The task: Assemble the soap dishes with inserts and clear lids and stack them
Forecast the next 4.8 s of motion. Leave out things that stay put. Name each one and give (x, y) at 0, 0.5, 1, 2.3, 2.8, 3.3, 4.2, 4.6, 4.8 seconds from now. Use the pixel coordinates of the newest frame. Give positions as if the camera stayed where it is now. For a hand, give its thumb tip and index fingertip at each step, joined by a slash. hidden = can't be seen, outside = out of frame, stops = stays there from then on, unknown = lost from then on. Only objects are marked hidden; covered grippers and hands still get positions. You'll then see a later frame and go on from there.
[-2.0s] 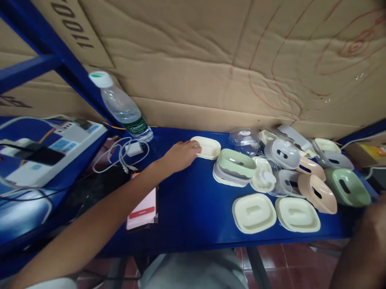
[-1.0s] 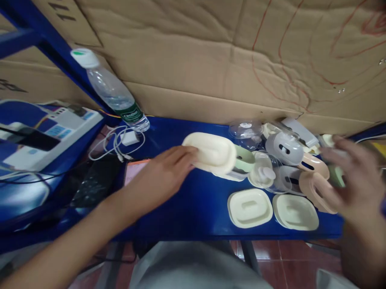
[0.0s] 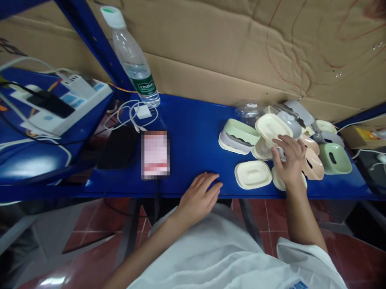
cream soap dish base: (253, 174) (241, 176) (208, 154) hidden hidden hidden hidden hidden hidden
green slotted insert: (242, 132) (242, 132) (242, 118) (197, 149) (199, 147) (198, 145) (192, 132) (193, 134) (193, 137)
gray slotted insert: (236, 142) (236, 142) (236, 142) (236, 142) (234, 131) (222, 129) (227, 131) (226, 136) (226, 136)
left hand: (216, 191)/(221, 186) (231, 199)/(232, 185) (195, 161)/(197, 156) (193, 157)/(199, 147) (196, 165)/(202, 145) (194, 163)/(198, 127) (182, 142)/(188, 139) (181, 144)/(188, 141) (181, 147)/(192, 136)
right hand: (274, 149)/(273, 142) (258, 164)/(253, 161) (240, 134)/(240, 125) (212, 155)/(205, 143) (227, 144)/(224, 128) (221, 149)/(212, 133) (222, 147)/(218, 135) (241, 125)/(236, 117) (247, 117)/(241, 98)

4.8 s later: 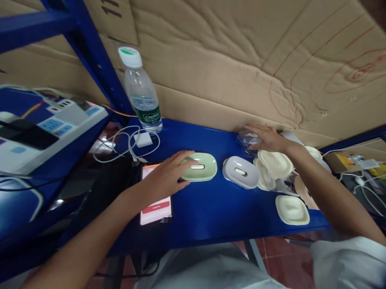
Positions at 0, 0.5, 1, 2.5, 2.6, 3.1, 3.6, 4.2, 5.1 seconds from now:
cream soap dish base: (234, 171) (234, 171) (234, 171) (234, 171) (234, 171) (234, 171) (234, 171) (233, 169) (209, 189)
green slotted insert: (198, 167) (199, 165) (192, 160) (192, 162) (194, 162) (185, 134) (187, 129) stops
gray slotted insert: (241, 172) (241, 172) (241, 172) (241, 172) (241, 172) (240, 170) (227, 171) (214, 164) (216, 167)
clear lid with sticker: (250, 136) (246, 139) (193, 157) (192, 159) (194, 159) (185, 131) (188, 125) stops
left hand: (186, 180)/(198, 166) (189, 178)/(194, 143) (192, 177)/(185, 133) (189, 174)/(194, 142) (192, 175)/(195, 144) (181, 146)/(181, 128) (195, 153)/(196, 139) (200, 174)/(195, 164) (203, 179)/(199, 172)
right hand: (250, 145)/(244, 127) (244, 149)/(238, 128) (190, 179)/(183, 146) (188, 181)/(185, 143) (192, 186)/(186, 142) (225, 185)/(223, 169) (219, 185)/(212, 173) (232, 181)/(232, 162) (224, 187)/(223, 161)

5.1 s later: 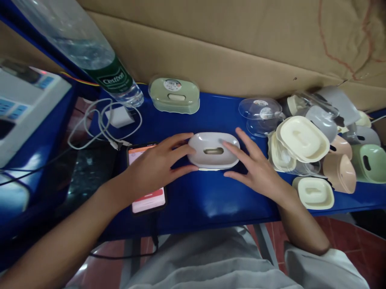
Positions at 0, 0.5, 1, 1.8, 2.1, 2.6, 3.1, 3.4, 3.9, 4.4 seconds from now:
gray slotted insert: (213, 150) (212, 153) (199, 142) (201, 149) (201, 149) (203, 150) (204, 153) (207, 151) (225, 116) (219, 102)
clear lid with sticker: (259, 108) (259, 108) (247, 107) (205, 146) (205, 147) (208, 146) (208, 149) (211, 148) (227, 112) (221, 97)
clear lid with sticker: (264, 125) (264, 125) (264, 125) (264, 125) (264, 125) (264, 125) (264, 125) (264, 125) (264, 125) (257, 121)
left hand: (197, 166)/(194, 154) (193, 168)/(196, 159) (183, 158)/(184, 151) (190, 164)/(192, 131) (189, 166)/(193, 135) (189, 163)/(195, 133) (184, 163)/(194, 136) (187, 164)/(196, 137) (185, 159)/(196, 136) (183, 156)/(192, 141)
right hand: (227, 171)/(224, 140) (237, 147)/(239, 122) (237, 131)/(243, 109) (216, 169)/(203, 151) (215, 168)/(200, 154) (215, 168)/(200, 153) (215, 170)/(193, 162) (218, 169)/(200, 161) (231, 131)/(222, 114) (237, 142)/(242, 126)

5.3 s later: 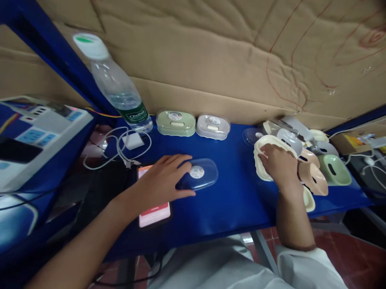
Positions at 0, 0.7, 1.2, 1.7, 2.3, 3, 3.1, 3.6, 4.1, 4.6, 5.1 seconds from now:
cream soap dish base: (271, 147) (225, 157) (225, 157) (225, 157) (225, 157) (225, 157) (225, 157) (225, 157) hidden hidden hidden
cream soap dish base: (308, 199) (308, 199) (264, 205) (210, 174) (211, 181) (210, 194) stops
gray slotted insert: (290, 141) (290, 141) (290, 141) (290, 141) (290, 141) (286, 139) (283, 141) (226, 152) (222, 150) (209, 156) (207, 157)
clear lid with sticker: (197, 174) (189, 163) (188, 159) (186, 155) (187, 156) (186, 150) (183, 149) (183, 149) (184, 148) (194, 150) (207, 154)
left hand: (193, 193)/(190, 178) (185, 178)/(183, 162) (187, 174)/(186, 154) (184, 170)/(184, 151) (184, 171)/(185, 154) (186, 166)/(191, 155) (197, 184)/(206, 175) (190, 175)/(198, 165) (180, 160)/(179, 144) (191, 161)/(189, 143) (195, 169)/(196, 152)
right hand: (261, 155)/(261, 152) (262, 168)/(259, 162) (266, 227)/(257, 216) (218, 190)/(208, 185) (216, 196)/(210, 190) (285, 150)/(286, 144) (292, 150)/(293, 144) (226, 169)/(221, 159) (224, 164)/(216, 153) (224, 168)/(216, 153) (223, 168)/(222, 148)

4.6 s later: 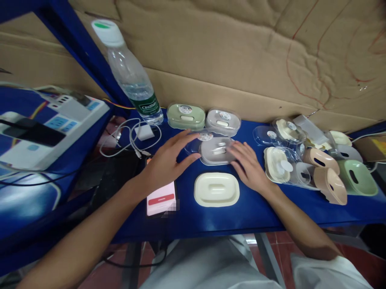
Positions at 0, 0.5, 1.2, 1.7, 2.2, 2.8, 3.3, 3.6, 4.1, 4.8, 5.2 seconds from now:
cream soap dish base: (217, 189) (217, 189) (217, 189) (217, 189) (217, 189) (217, 186) (216, 170) (215, 170) (217, 169) (204, 175) hidden
gray slotted insert: (218, 150) (216, 151) (213, 152) (211, 152) (189, 138) stops
peach slotted insert: (330, 185) (330, 185) (330, 185) (330, 185) (330, 185) (330, 185) (330, 185) (330, 185) (327, 184) (229, 176) (217, 169)
clear lid with sticker: (203, 142) (216, 148) (213, 149) (211, 150) (188, 135) stops
clear lid with sticker: (285, 165) (285, 165) (285, 165) (285, 165) (285, 165) (285, 165) (285, 165) (282, 160) (253, 143) stops
left hand: (200, 154)/(199, 135) (203, 162)/(205, 145) (201, 161)/(203, 149) (199, 163)/(204, 152) (184, 149)/(185, 136) (203, 197)/(207, 192) (201, 180)/(202, 182) (201, 180)/(203, 183) (204, 181)/(204, 182) (205, 190)/(223, 168) (205, 183)/(214, 171)
right hand: (232, 163)/(226, 147) (231, 164)/(232, 143) (233, 162)/(229, 143) (229, 165)/(226, 147) (245, 160)/(237, 148) (303, 135)/(297, 129) (278, 140)/(279, 140) (274, 173)/(273, 165) (307, 169)/(312, 155) (231, 191)/(225, 176) (221, 187)/(211, 172)

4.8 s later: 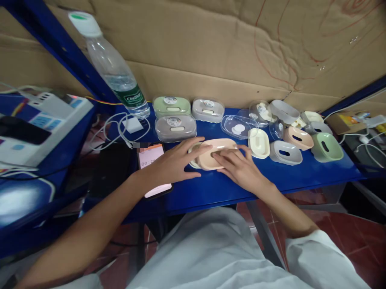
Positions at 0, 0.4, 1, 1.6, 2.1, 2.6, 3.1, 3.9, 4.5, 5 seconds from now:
gray slotted insert: (286, 153) (286, 153) (286, 153) (286, 153) (286, 153) (286, 153) (286, 153) (286, 153) (279, 170) (231, 206)
peach slotted insert: (216, 154) (206, 150) (206, 152) (205, 150) (207, 150) (205, 150) (209, 150) (217, 129) stops
clear lid with sticker: (237, 127) (237, 127) (236, 126) (222, 145) (210, 149) (207, 148) (211, 148) (217, 126) stops
clear lid with sticker: (238, 129) (238, 129) (238, 129) (238, 129) (238, 129) (238, 129) (235, 129) (247, 168) (219, 166) (218, 162)
left hand: (197, 171)/(210, 148) (196, 164)/(203, 153) (192, 163)/(200, 156) (193, 164)/(203, 137) (195, 163)/(206, 140) (195, 162)/(205, 142) (200, 163)/(208, 151) (226, 160)/(235, 150) (214, 191)/(220, 173) (217, 219)/(232, 212)
right hand: (220, 168)/(214, 156) (211, 166)/(201, 154) (239, 136)/(237, 132) (233, 138)/(229, 129) (220, 148)/(209, 138) (213, 166)/(203, 150) (232, 139)/(230, 129) (257, 174)/(254, 177) (277, 183)/(276, 174) (242, 234)/(232, 216)

